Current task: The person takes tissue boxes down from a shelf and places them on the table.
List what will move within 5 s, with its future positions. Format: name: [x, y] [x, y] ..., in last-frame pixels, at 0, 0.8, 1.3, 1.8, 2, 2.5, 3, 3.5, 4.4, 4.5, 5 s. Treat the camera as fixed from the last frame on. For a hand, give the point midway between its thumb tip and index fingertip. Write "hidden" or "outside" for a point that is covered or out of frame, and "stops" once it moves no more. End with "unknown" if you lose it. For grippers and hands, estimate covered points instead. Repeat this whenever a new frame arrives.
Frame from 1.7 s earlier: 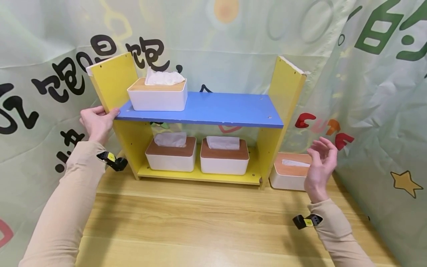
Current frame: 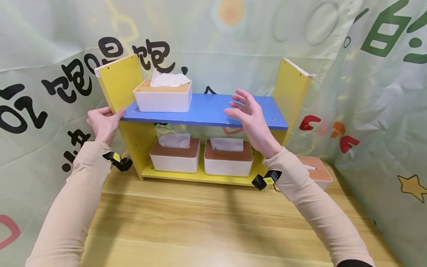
right hand: [234, 98] [202, 81] [190, 81] [184, 84] [182, 86] [187, 87] [182, 90] [179, 92] [184, 88] [186, 87] [189, 86]

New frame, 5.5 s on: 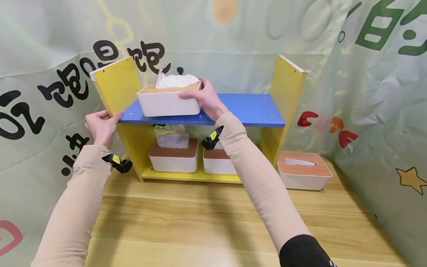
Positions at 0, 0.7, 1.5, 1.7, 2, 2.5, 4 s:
white tissue box with light bamboo lid: [169, 99] [180, 97] [193, 100] [199, 101] [209, 105] [226, 115] [267, 148]
right hand: [187, 86] [198, 86] [215, 87] [221, 89] [232, 92] [252, 102] [291, 141]

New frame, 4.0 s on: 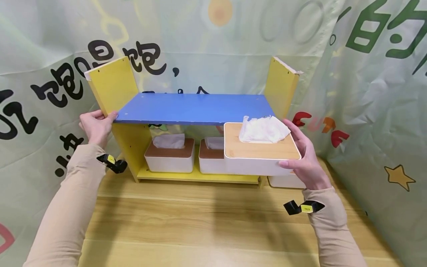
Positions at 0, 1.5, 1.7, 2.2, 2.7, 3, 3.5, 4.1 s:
white tissue box with light bamboo lid: [261, 147] [295, 184] [298, 188] [303, 197] [304, 202] [303, 205] stops
right hand: [285, 140] [319, 179] [322, 184] [326, 191] [324, 194] [323, 198] [326, 209] [321, 196]

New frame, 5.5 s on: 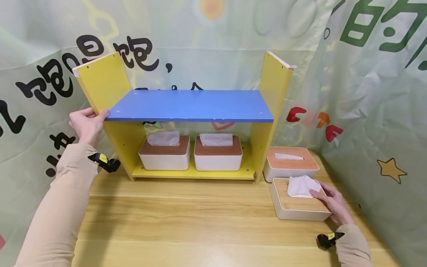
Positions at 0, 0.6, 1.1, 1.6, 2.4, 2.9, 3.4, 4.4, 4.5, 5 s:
right hand: [317, 185] [318, 185] [319, 186] [318, 185] [322, 173] [308, 167] [282, 167] [252, 164] [250, 163] [242, 156]

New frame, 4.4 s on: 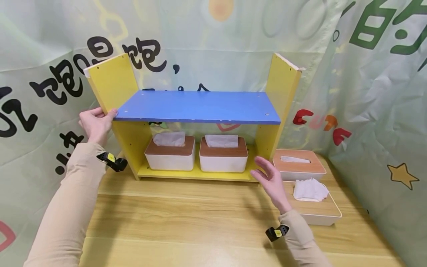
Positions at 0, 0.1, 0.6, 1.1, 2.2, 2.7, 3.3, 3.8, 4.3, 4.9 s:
right hand: [258, 166] [256, 165] [248, 158] [243, 153] stops

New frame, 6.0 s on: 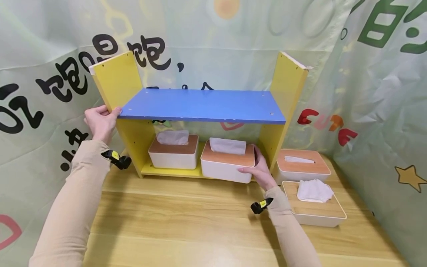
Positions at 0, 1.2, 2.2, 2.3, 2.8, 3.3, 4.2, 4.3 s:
white tissue box with reddish wood lid: [228, 161] [236, 179] [240, 193] stops
right hand: [251, 156] [259, 176] [262, 189] stops

